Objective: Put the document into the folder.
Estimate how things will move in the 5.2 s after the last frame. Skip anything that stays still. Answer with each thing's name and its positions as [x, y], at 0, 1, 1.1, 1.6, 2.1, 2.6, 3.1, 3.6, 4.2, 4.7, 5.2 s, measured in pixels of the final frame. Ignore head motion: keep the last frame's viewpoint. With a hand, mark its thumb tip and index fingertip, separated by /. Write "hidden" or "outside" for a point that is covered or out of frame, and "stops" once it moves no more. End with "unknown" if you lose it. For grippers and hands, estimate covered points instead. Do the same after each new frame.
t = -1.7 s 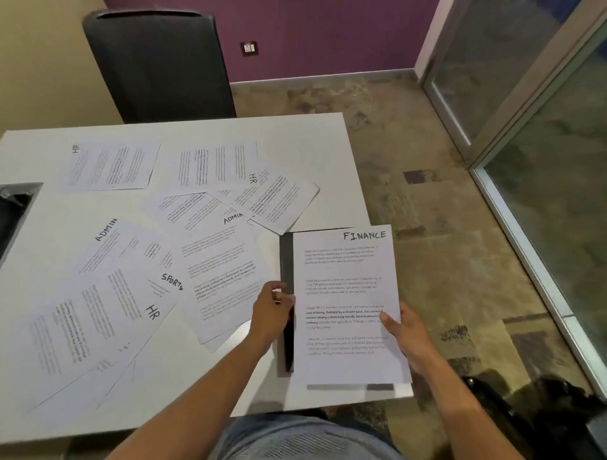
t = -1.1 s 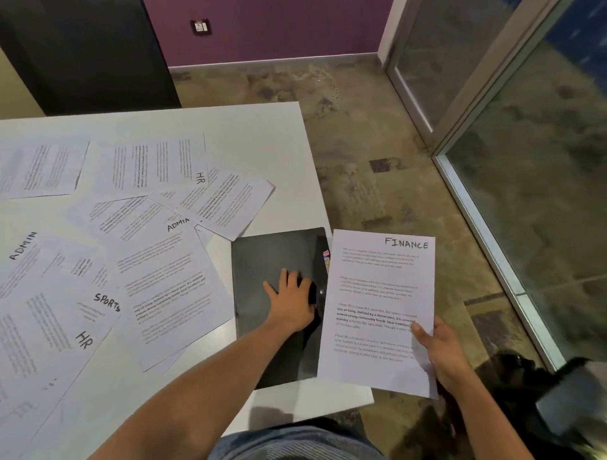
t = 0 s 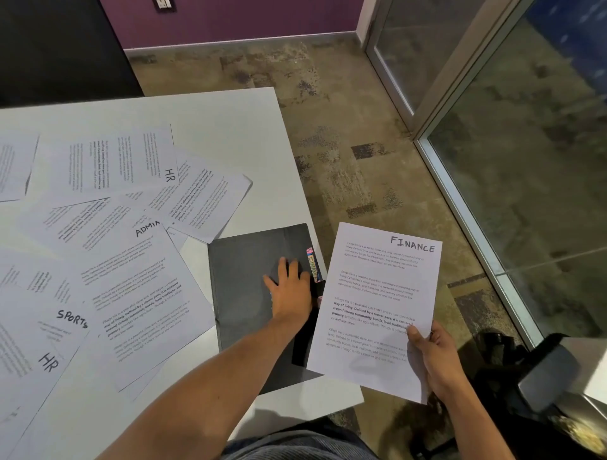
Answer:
white FINANCE document: [377, 309] [376, 313] [376, 313] [384, 316] [391, 318] [392, 323] [392, 326] [397, 321] [412, 286] [379, 244] [303, 239]
black expanding folder with blue pockets: [266, 308] [264, 306] [264, 305] [266, 306] [266, 305] [266, 307] [266, 305] [267, 304] [274, 311] [251, 312] [232, 326]
left hand: [302, 296]/[304, 279] [315, 297]/[310, 285] [316, 297]/[311, 286] [318, 304]/[313, 298] [326, 309]/[314, 285] [329, 310]/[319, 279] [329, 308]/[321, 282] [325, 297]/[322, 277] [280, 290]/[280, 266] [235, 289]/[212, 272] [214, 311]/[194, 273]
right hand: [406, 325]/[404, 315] [409, 336]/[405, 324] [409, 335]/[405, 323] [412, 333]/[412, 325] [424, 341]/[419, 326] [424, 347]/[419, 333] [425, 351]/[420, 337] [429, 345]/[427, 334] [444, 311]/[443, 297] [420, 268]/[422, 252] [348, 267]/[350, 256]

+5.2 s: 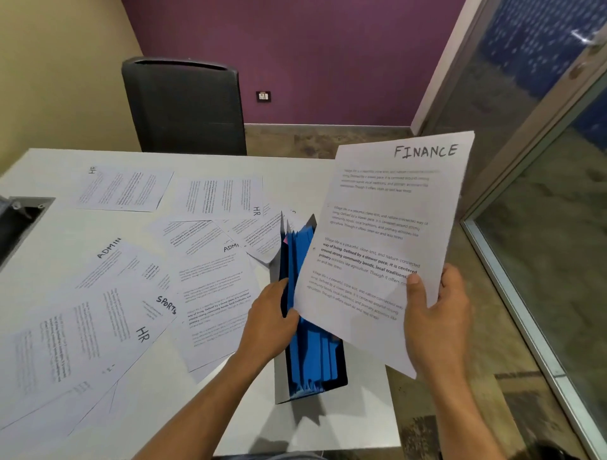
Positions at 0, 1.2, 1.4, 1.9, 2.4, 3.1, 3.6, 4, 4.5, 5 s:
white FINANCE document: [384, 248] [293, 286] [293, 287] [294, 296] [300, 305] hidden hidden hidden hidden hidden
black expanding folder with blue pockets: [308, 318] [299, 310] [299, 310] [302, 310] [307, 310] [324, 319] [324, 326] [323, 329] [322, 328] [324, 324]
left hand: [299, 302]/[288, 272] [291, 303]/[297, 278] [292, 295]/[283, 272] [288, 298]/[288, 272] [292, 300]/[287, 273] [350, 319]/[343, 288] [304, 356]/[300, 327] [298, 359]/[295, 328] [285, 357]/[292, 322] [267, 350]/[265, 328]
right hand: [415, 272]/[417, 264] [297, 299]/[304, 261] [297, 311]/[304, 271] [302, 299]/[299, 268] [308, 286]/[306, 263] [380, 284]/[377, 288] [372, 303]/[369, 302] [355, 316]/[359, 309] [355, 332]/[355, 311] [322, 336]/[324, 317]

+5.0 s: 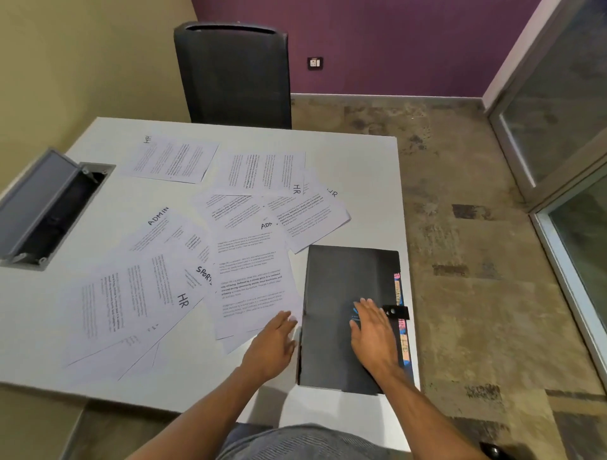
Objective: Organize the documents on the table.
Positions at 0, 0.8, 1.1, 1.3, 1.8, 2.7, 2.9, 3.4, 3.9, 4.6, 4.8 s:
white ADMIN sheet: [252, 275] [252, 274] [253, 274] [252, 273] [247, 278] [228, 296] [229, 294] [229, 294] [229, 294] [227, 295] [217, 296]
white ADMIN sheet: [232, 211] [232, 211] [232, 211] [232, 211] [232, 211] [232, 211] [232, 211] [232, 211] [237, 212] [186, 207] [175, 219]
left hand: [296, 334]/[296, 311] [231, 314]/[215, 312] [233, 308]/[207, 307] [236, 308]/[208, 308] [226, 306]/[205, 297] [191, 323]/[183, 319] [185, 306]/[177, 301] [218, 221]/[201, 222] [224, 215]/[193, 204] [167, 209]/[147, 215] [157, 234]/[144, 238]
right hand: [354, 327]/[358, 308] [276, 325]/[284, 295] [278, 324]/[284, 299] [275, 324]/[281, 300] [269, 324]/[279, 303] [254, 320]/[264, 295] [252, 316]/[259, 296] [244, 333]/[265, 294] [244, 342]/[267, 291] [244, 310]/[261, 273] [218, 291]/[243, 273]

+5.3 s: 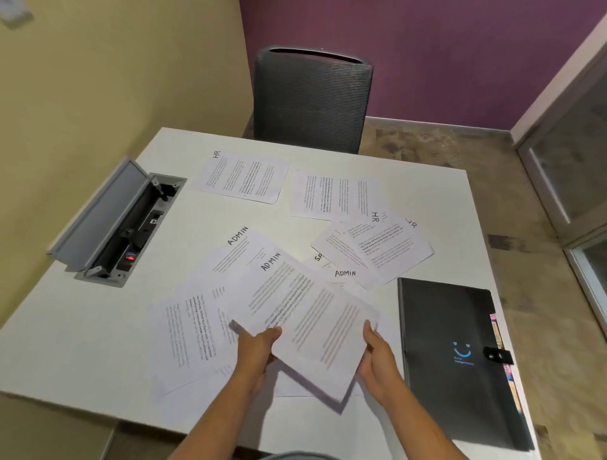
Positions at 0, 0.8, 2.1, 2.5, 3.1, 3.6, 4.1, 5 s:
white ADMIN sheet: [332, 289] [332, 289] [346, 288] [386, 327] [441, 340] [434, 344] [451, 336] [396, 323]
white ADMIN sheet: [303, 318] [327, 356] [326, 360] [356, 371] [415, 401] [417, 408] [430, 392] [376, 382]
white SPORTS sheet: [324, 261] [324, 261] [324, 261] [324, 261] [324, 261] [347, 321] [349, 346] [320, 346]
white HR sheet: [201, 327] [201, 327] [201, 327] [201, 327] [201, 327] [201, 327] [201, 327] [215, 319]
left hand: [282, 328]/[258, 324] [299, 345]/[293, 338] [306, 348]/[305, 327] [326, 358]/[328, 342] [337, 357]/[303, 351] [340, 366]/[307, 340] [328, 375]/[315, 360] [261, 367]/[249, 348]
right hand: [362, 322]/[349, 319] [368, 386]/[370, 377] [346, 364]/[362, 347] [384, 385]/[385, 367] [453, 401]/[455, 386] [452, 401]/[455, 388] [470, 393]/[470, 379] [415, 376]/[417, 365]

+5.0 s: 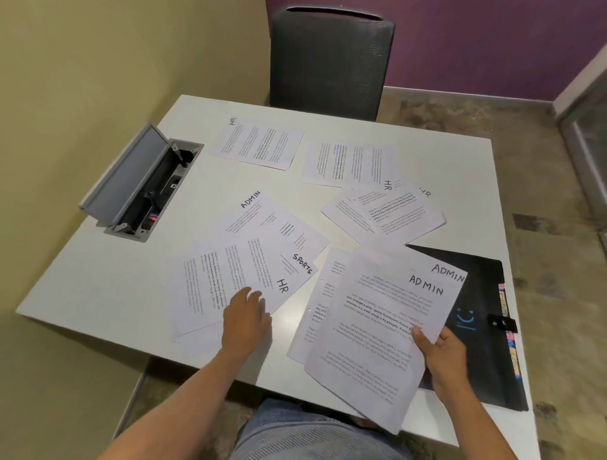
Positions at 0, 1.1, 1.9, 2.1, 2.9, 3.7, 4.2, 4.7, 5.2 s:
white ADMIN sheet: [398, 285] [361, 278] [359, 271] [363, 274] [384, 279] [394, 258] [389, 252] [374, 239] [342, 247]
white ADMIN sheet: [375, 337] [330, 326] [325, 320] [329, 321] [342, 325] [342, 326] [330, 360] [331, 369] [309, 372]
white ADMIN sheet: [261, 223] [261, 223] [261, 223] [261, 223] [261, 223] [332, 250] [327, 287] [318, 295] [310, 321]
white HR sheet: [228, 275] [220, 275] [215, 256] stops
white SPORTS sheet: [293, 264] [279, 244] [260, 254] stops
left hand: [267, 318]/[257, 300] [244, 303]/[245, 276] [230, 310]/[232, 284] [262, 296]/[258, 277] [305, 255]/[315, 228] [319, 280]/[337, 266] [288, 345]/[308, 333] [268, 272]/[255, 254] [274, 300]/[271, 293]
right hand: [413, 333]/[417, 323] [364, 323]/[371, 315] [358, 319]/[367, 309] [364, 321]/[372, 312] [384, 329]/[391, 318] [374, 310]/[380, 301] [355, 303]/[357, 288] [345, 297]/[346, 280] [352, 292]/[337, 290]

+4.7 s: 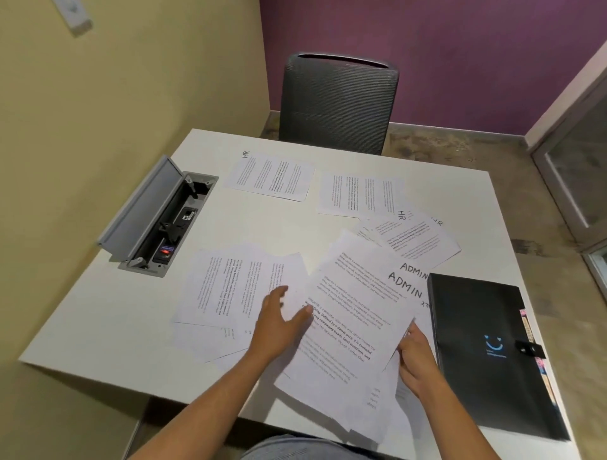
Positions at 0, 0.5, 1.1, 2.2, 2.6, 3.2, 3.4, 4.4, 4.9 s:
white ADMIN sheet: [408, 270] [379, 279] [396, 280] [423, 280] [426, 284] [427, 281] [431, 280] [460, 275] [460, 277]
white ADMIN sheet: [377, 408] [353, 411] [326, 415] [342, 408] [339, 404] [367, 416] [367, 411] [368, 390] [358, 383]
white ADMIN sheet: [351, 327] [345, 356] [353, 350] [377, 351] [377, 352] [390, 351] [398, 354] [402, 343] [406, 337]
white HR sheet: [239, 288] [239, 288] [239, 288] [239, 288] [257, 294] [269, 280] stops
white SPORTS sheet: [296, 275] [296, 275] [296, 275] [296, 275] [306, 256] [316, 265] stops
white SPORTS sheet: hidden hidden [233, 350] [233, 337] [286, 308] [331, 308] [343, 317] [340, 282] [294, 262]
left hand: [311, 307]/[292, 288] [313, 336]/[308, 328] [260, 366]/[253, 364] [258, 353]/[254, 352] [278, 318]/[276, 330] [354, 341]/[346, 349] [380, 352]/[371, 359] [301, 268]/[302, 262] [274, 277]/[276, 273]
right hand: [383, 329]/[382, 312] [393, 325]/[375, 323] [381, 349]/[385, 330] [402, 350]/[407, 334] [403, 351]/[408, 337] [412, 347]/[413, 330] [415, 347]/[414, 332] [434, 338]/[435, 326] [430, 338]/[437, 326]

